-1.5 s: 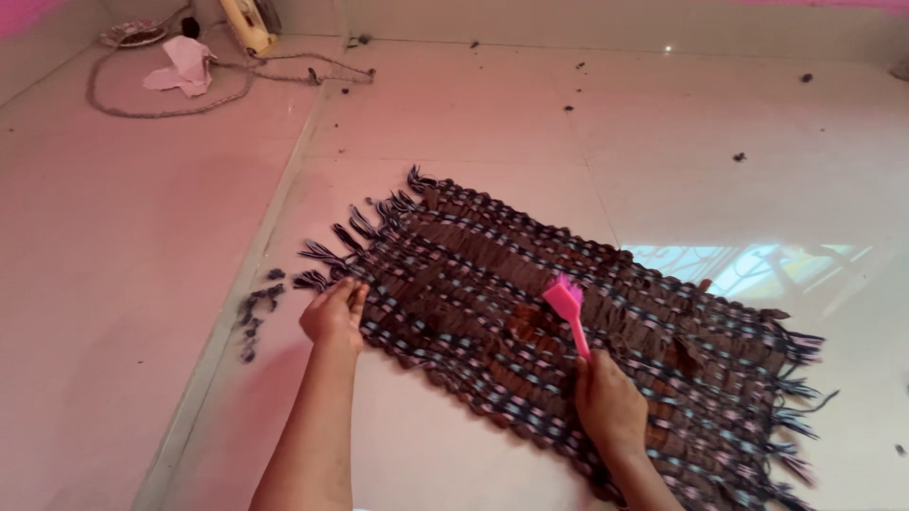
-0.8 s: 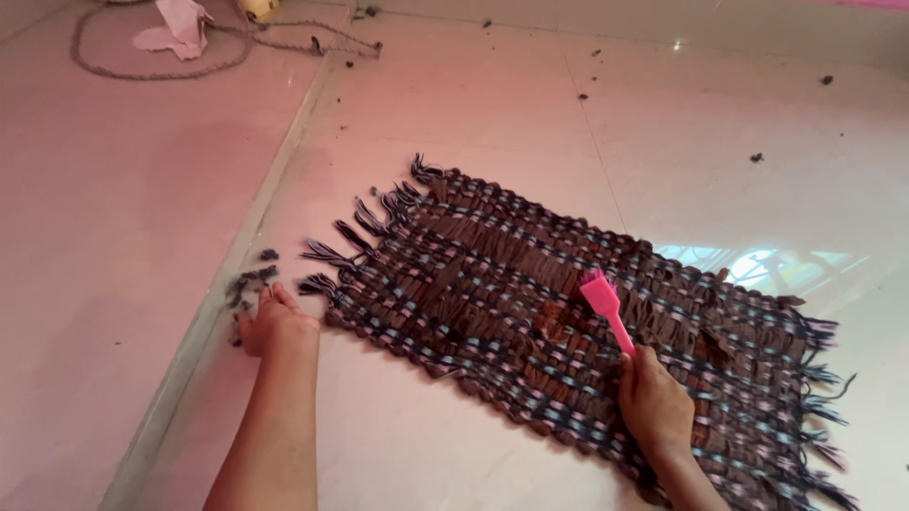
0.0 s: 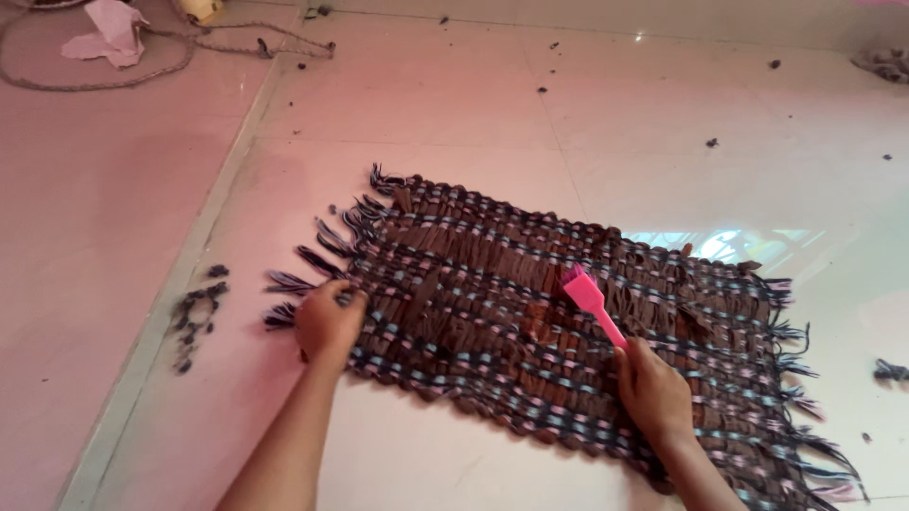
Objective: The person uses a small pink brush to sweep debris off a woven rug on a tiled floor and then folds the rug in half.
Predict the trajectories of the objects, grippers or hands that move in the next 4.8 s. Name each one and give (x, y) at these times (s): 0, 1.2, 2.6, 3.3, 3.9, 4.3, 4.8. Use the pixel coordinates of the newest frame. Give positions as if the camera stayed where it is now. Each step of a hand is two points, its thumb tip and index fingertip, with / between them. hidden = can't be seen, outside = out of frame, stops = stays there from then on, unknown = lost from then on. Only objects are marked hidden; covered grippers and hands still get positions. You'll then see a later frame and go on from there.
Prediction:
brown woven rug: (561, 324) (529, 303) (569, 328) (603, 332) (669, 359) (690, 374) (694, 379)
small pink brush: (598, 309) (631, 321) (535, 306) (674, 345) (774, 398) (851, 405) (845, 420)
left hand: (360, 292)/(342, 278) (386, 321)/(387, 299) (382, 275)/(389, 270) (453, 261)/(456, 249) (659, 338)/(652, 320) (802, 462)/(795, 441) (705, 422)/(690, 391)
right hand: (620, 352)/(628, 350) (651, 371)/(659, 368) (551, 350)/(540, 358) (676, 362)/(654, 372) (771, 415)/(749, 417) (786, 410)/(808, 426) (788, 454)/(821, 451)

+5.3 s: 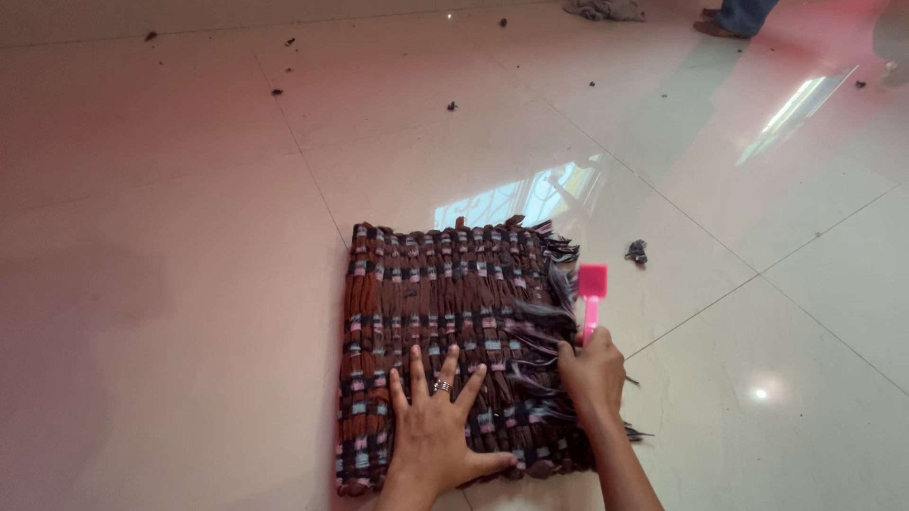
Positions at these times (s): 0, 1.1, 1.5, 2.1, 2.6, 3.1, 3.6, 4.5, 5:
brown woven rug: (457, 355) (438, 315) (432, 323) (438, 322) (432, 290) stops
small pink brush: (591, 304) (507, 329) (534, 306) (579, 299) (503, 306) (460, 342) (396, 393) (522, 335) (558, 335)
left hand: (512, 463)/(479, 365) (489, 375)/(430, 306) (485, 379)/(430, 320) (486, 438)/(452, 356) (476, 389)/(442, 325) (371, 424)/(357, 387) (363, 410)/(346, 371) stops
right hand: (567, 339)/(586, 335) (533, 374)/(541, 380) (556, 360)/(548, 349) (581, 342)/(577, 332) (535, 340)/(530, 337) (488, 365)/(500, 378) (426, 415)/(428, 415) (543, 358)/(556, 352) (576, 356)/(591, 348)

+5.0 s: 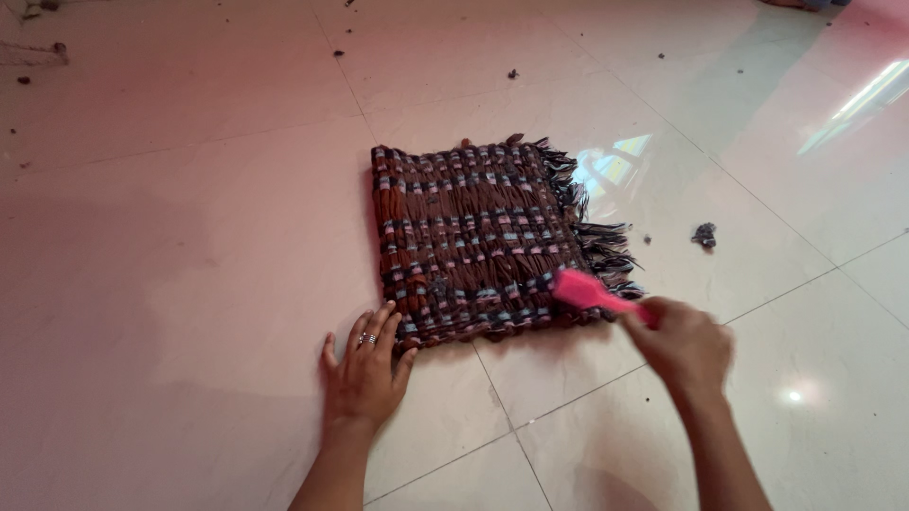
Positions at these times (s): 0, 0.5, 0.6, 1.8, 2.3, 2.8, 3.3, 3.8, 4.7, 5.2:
small pink brush: (602, 298) (463, 319) (524, 287) (500, 301) (465, 308) (574, 268) (633, 259) (680, 306) (438, 318) (442, 325)
right hand: (619, 319)/(635, 314) (503, 338)/(502, 334) (556, 318)/(556, 315) (542, 323)/(542, 319) (511, 341)/(511, 344) (596, 303)/(597, 306) (640, 294)/(651, 303) (711, 333)/(723, 345) (484, 346)/(482, 351) (487, 345)/(492, 342)

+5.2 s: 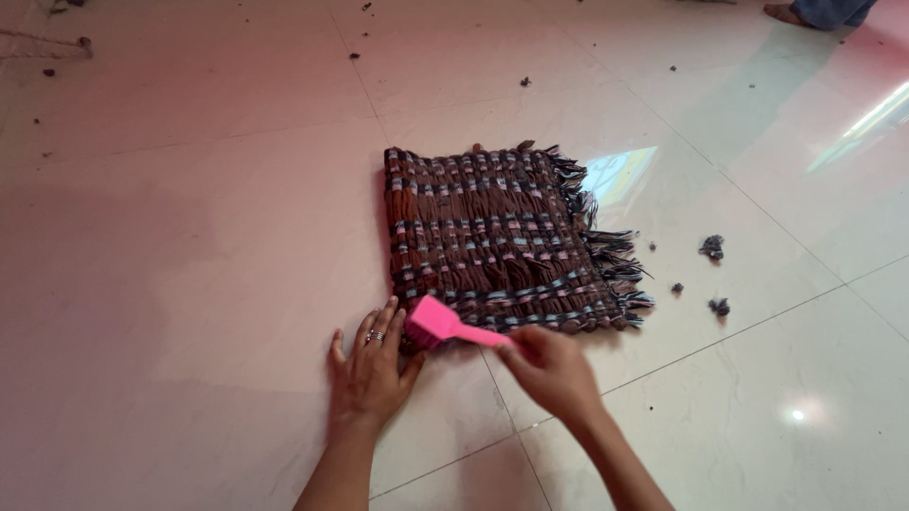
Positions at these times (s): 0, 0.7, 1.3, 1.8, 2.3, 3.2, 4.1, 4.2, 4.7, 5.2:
small pink brush: (457, 328) (471, 333) (491, 328) (573, 315) (621, 316) (533, 317) (660, 308) (652, 299) (665, 304) (526, 329)
right hand: (501, 349)/(506, 347) (522, 349)/(532, 343) (543, 342)/(547, 337) (625, 331)/(632, 319) (670, 335)/(679, 329) (588, 326)/(598, 318) (690, 319)/(716, 330) (683, 313)/(708, 323) (691, 318)/(718, 331) (565, 333)/(577, 344)

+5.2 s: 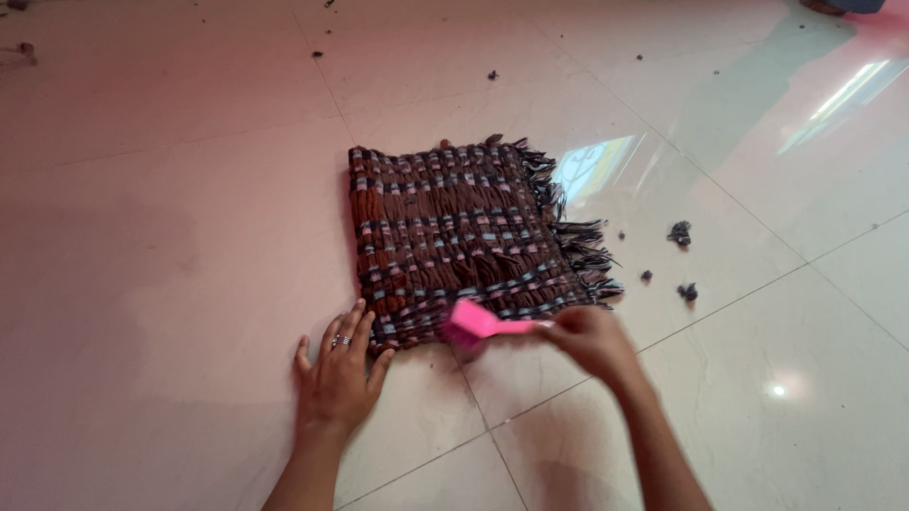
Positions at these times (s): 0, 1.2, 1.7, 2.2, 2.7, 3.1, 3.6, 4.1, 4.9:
small pink brush: (497, 325) (500, 318) (570, 286) (450, 291) (412, 313) (411, 313) (417, 318) (417, 321) (419, 309)
left hand: (389, 350)/(367, 311) (390, 354)/(369, 312) (390, 352)/(370, 309) (398, 357)/(369, 306) (404, 341)/(352, 286) (389, 327)/(375, 279) (378, 320)/(379, 311) (357, 310)/(357, 305) (400, 316)/(383, 307)
right hand: (535, 327)/(549, 338) (542, 318)/(562, 317) (612, 297)/(628, 305) (496, 306)/(492, 317) (466, 321)/(463, 340) (467, 318)/(460, 336) (471, 320)/(469, 347) (474, 320)/(470, 345) (471, 319)/(462, 339)

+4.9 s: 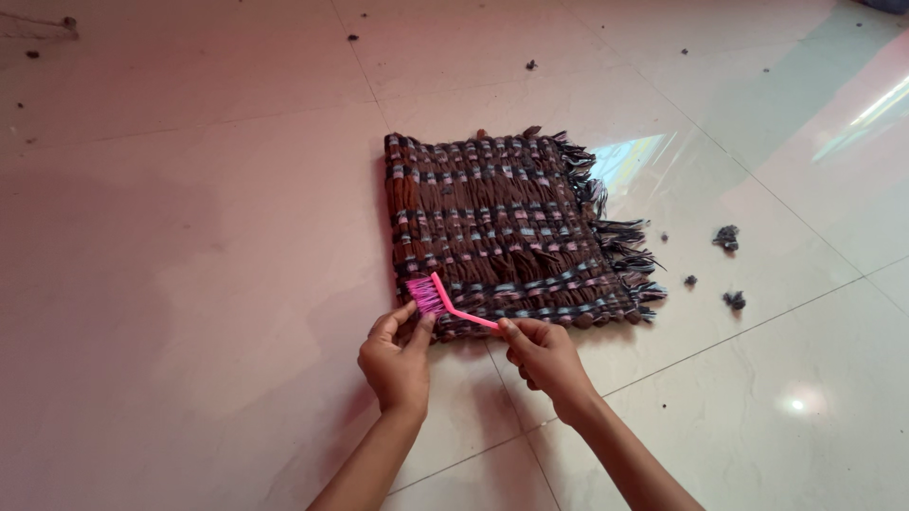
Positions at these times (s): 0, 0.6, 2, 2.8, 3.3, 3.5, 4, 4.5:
brown woven rug: (498, 236) (498, 236) (498, 236) (498, 236) (501, 261) (499, 274) stops
small pink brush: (450, 307) (402, 285) (288, 284) (492, 255) (495, 299) (494, 304) (453, 313) (424, 321)
left hand: (431, 313)/(414, 303) (268, 282)/(262, 281) (8, 363)/(9, 358) (400, 323)/(397, 276) (436, 333)/(425, 334) (422, 352)/(415, 325) (409, 343)/(395, 294) (416, 350)/(380, 295)
right hand: (504, 321)/(493, 340) (450, 313)/(443, 329) (318, 318)/(324, 318) (510, 273)/(514, 261) (518, 323)/(512, 306) (518, 325)/(517, 305) (490, 335)/(477, 313) (472, 337)/(466, 321)

